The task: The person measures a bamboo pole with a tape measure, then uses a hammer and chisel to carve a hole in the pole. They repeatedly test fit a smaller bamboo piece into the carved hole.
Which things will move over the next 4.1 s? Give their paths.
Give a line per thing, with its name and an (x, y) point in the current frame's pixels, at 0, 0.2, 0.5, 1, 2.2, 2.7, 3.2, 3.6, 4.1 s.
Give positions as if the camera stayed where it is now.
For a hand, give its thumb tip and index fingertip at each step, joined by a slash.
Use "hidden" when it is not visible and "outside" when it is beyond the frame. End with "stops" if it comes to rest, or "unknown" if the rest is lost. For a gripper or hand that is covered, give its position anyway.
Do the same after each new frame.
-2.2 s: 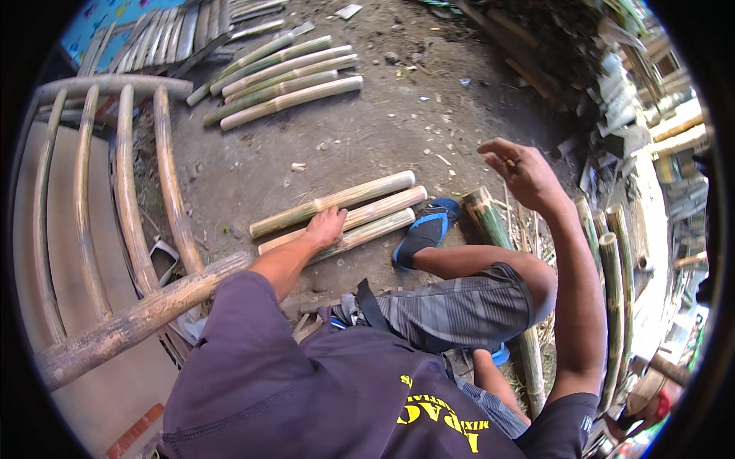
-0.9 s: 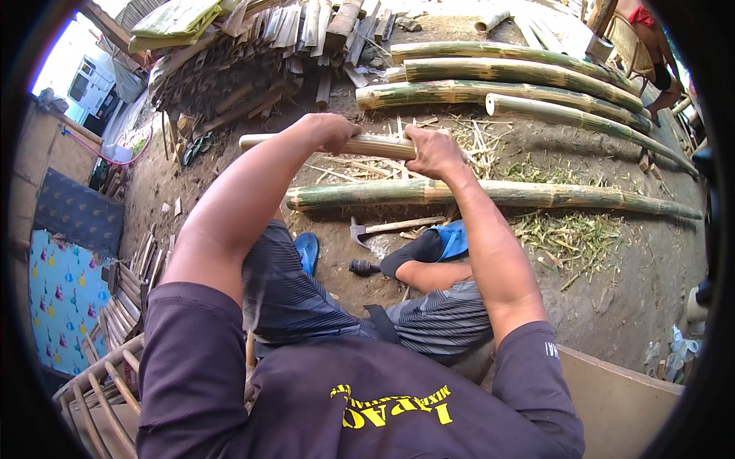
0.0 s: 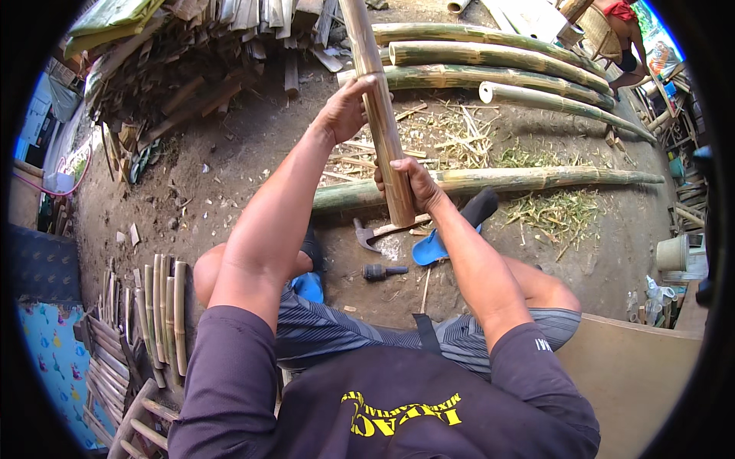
short bamboo piece: (377, 101) (365, 111) (344, 92) (375, 105) (374, 107) (374, 109) (369, 113) (371, 112) (375, 103)
long green bamboo pole: (482, 180) (482, 180) (454, 189) (442, 187) stops
left hand: (373, 78)/(377, 77) (373, 86)/(372, 88) (367, 102)/(347, 97) (391, 147)/(370, 125) (391, 146)/(366, 123) (390, 149)/(366, 124) (388, 150)/(364, 127) (389, 148)/(366, 127) (386, 133)/(364, 116)
right hand: (396, 164)/(379, 165) (390, 165)/(378, 169) (408, 206)/(404, 172) (377, 193)/(376, 175) (383, 187)/(384, 171) (365, 208)/(366, 199) (368, 202)/(369, 198) (388, 185)/(389, 186) (394, 164)/(392, 172)

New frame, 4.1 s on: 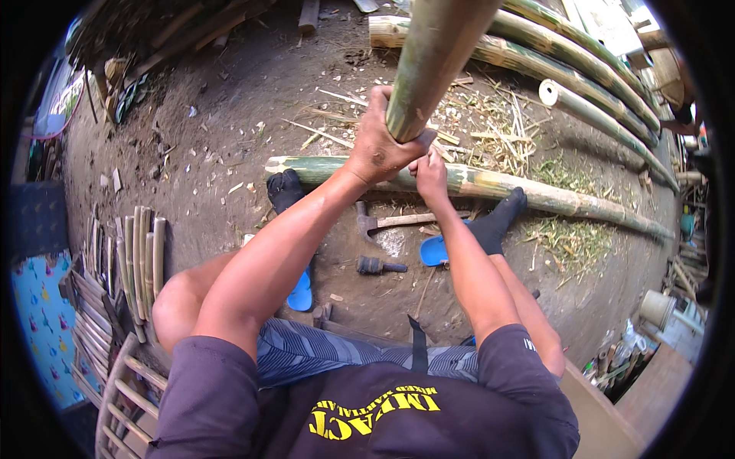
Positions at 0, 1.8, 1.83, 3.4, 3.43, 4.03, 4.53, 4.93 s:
short bamboo piece: (421, 83) (332, 67) (331, 65) (265, 65) (265, 64) (268, 70) stops
claw hammer with wooden handle: (395, 220) (395, 220) (395, 220) (390, 182) (396, 182) (451, 209) (446, 201) (447, 199)
dark chisel: (380, 266) (380, 266) (380, 266) (380, 266) (380, 266) (375, 261) (385, 142) (352, 140)
left hand: (428, 132)/(402, 98) (349, 113)/(336, 116) (348, 114)/(335, 117) (273, 109)/(261, 92) (280, 108)/(270, 90) (358, 265)/(366, 246) (379, 153)/(372, 119) (337, 106)/(339, 116)
right hand: (419, 149)/(415, 156) (385, 237)/(395, 238) (385, 237)/(396, 238) (382, 183)/(394, 179) (388, 183)/(401, 180) (439, 197)/(444, 202) (440, 188)/(444, 189) (441, 189)/(441, 189)

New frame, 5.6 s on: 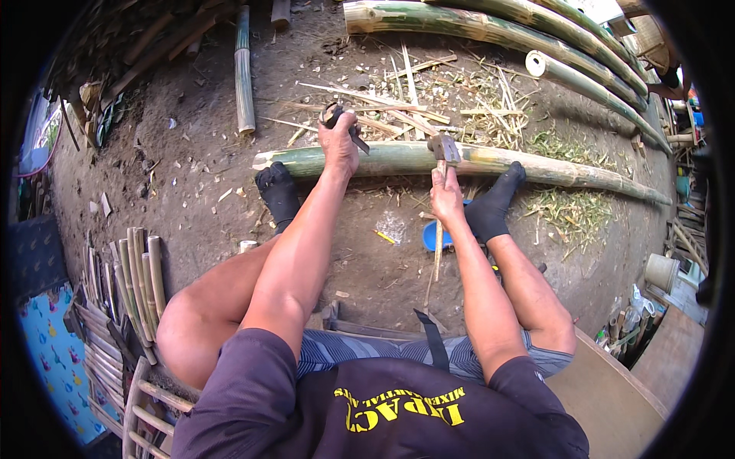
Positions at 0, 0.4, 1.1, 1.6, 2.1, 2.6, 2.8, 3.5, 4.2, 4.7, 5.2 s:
claw hammer with wooden handle: (441, 180) (442, 181) (375, 111) (289, 93) (283, 118) (428, 132) (449, 177) (449, 180) (562, 152) (596, 167) (534, 152)
dark chisel: (347, 129) (350, 132) (348, 149) (335, 152) (347, 139) (359, 128) (369, 113) (413, 110) (414, 121) (425, 131) (424, 131)
left hand: (351, 113)/(341, 109) (359, 123)/(351, 117) (370, 148)/(360, 139) (360, 144)/(349, 134) (363, 146)/(352, 136) (370, 119)/(366, 120) (388, 108)/(365, 102) (426, 122)/(422, 113) (419, 142)/(425, 129) (422, 149)/(426, 139) (417, 149)/(421, 141)
right hand: (434, 171)/(437, 170) (434, 172)/(436, 174) (387, 136)/(390, 108) (311, 127)/(328, 106) (310, 127)/(318, 108) (421, 141)/(433, 143) (438, 182)/(443, 193) (436, 184)/(441, 195) (529, 156)/(527, 155) (550, 153)/(556, 148) (485, 159)/(493, 156)

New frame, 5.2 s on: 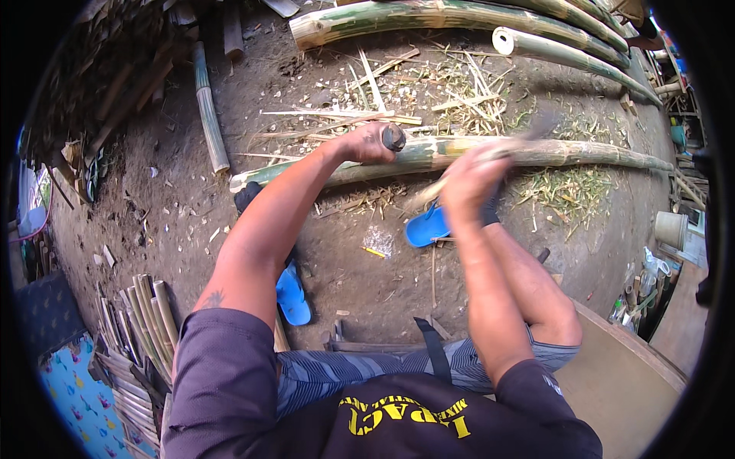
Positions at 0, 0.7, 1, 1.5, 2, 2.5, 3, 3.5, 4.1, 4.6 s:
claw hammer with wooden handle: (511, 143) (402, 156) (403, 155) (404, 151) (407, 153) (404, 150) (315, 186) (302, 178) (363, 167) (405, 191)
dark chisel: (393, 140) (373, 168) (382, 161) (304, 143) (310, 172) (312, 173) (307, 187) (310, 185) (316, 175) (311, 171)
long green bamboo pole: (450, 151) (442, 172) (445, 171) (449, 171) (447, 172) (446, 172) (440, 175) stops
left hand: (389, 159)/(393, 150) (385, 181)/(376, 168) (392, 185)/(388, 163) (298, 130)/(287, 125) (312, 155)/(301, 150) (324, 163)/(313, 155) (327, 178)/(315, 168) (330, 179)/(321, 173) (337, 168)/(328, 162) (325, 167)/(316, 168)
right hand: (458, 162)/(467, 155) (398, 163)/(406, 152) (397, 161)/(406, 153) (400, 162)/(406, 154) (401, 161)/(407, 153) (397, 155)/(405, 149) (325, 186)/(316, 168) (318, 184)/(308, 165) (384, 187)/(383, 173) (403, 204)/(411, 198)

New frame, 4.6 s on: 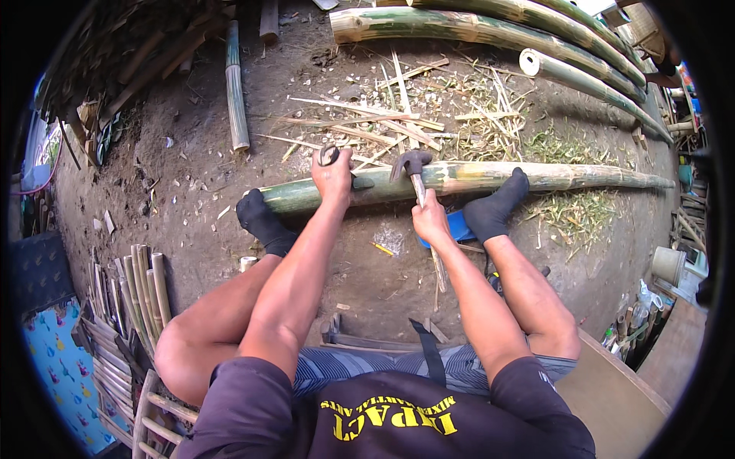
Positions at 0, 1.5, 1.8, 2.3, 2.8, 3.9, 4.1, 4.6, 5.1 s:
claw hammer with wooden handle: (420, 193) (421, 184) (493, 131) (412, 171) (420, 192) (417, 196) (411, 192) (349, 182) (330, 175)
dark chisel: (334, 160) (374, 158) (374, 151) (356, 151) (337, 151) (330, 173) (329, 172) (333, 183) (335, 180)
left hand: (349, 157)/(339, 157) (390, 161)/(382, 145) (392, 162)/(387, 144) (390, 174)/(393, 147) (354, 145)/(343, 138) (336, 181)/(327, 162) (346, 184)/(334, 162) (350, 183)/(335, 165) (355, 186)/(342, 174)
right hand: (417, 205)/(425, 201) (415, 191)/(420, 190) (470, 151)/(478, 134) (417, 184)/(427, 174) (413, 208)/(418, 202) (411, 213)/(416, 206) (407, 208)/(412, 201) (358, 181)/(355, 165) (346, 183)/(345, 168)

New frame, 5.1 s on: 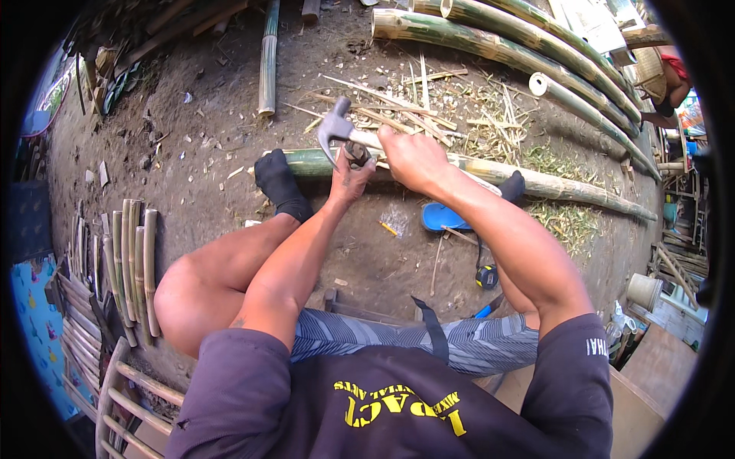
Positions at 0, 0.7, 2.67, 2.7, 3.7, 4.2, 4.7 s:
claw hammer with wooden handle: (371, 139) (419, 136) (431, 72) (425, 65) (407, 102) (451, 146) (463, 113)
dark chisel: (357, 155) (359, 158) (371, 129) (372, 128) (376, 134) (373, 127) (378, 132)
left hand: (375, 162)/(364, 151) (380, 161)/(371, 152) (392, 125)/(379, 120) (393, 126)/(380, 120) (396, 141)/(393, 140) (389, 122)/(377, 112) (395, 129)/(385, 122)
right hand: (385, 148)/(386, 134) (426, 159)/(431, 149) (433, 91)/(437, 79) (427, 92)/(430, 81) (420, 122)/(422, 114) (451, 160)/(452, 156) (460, 130)/(463, 122)

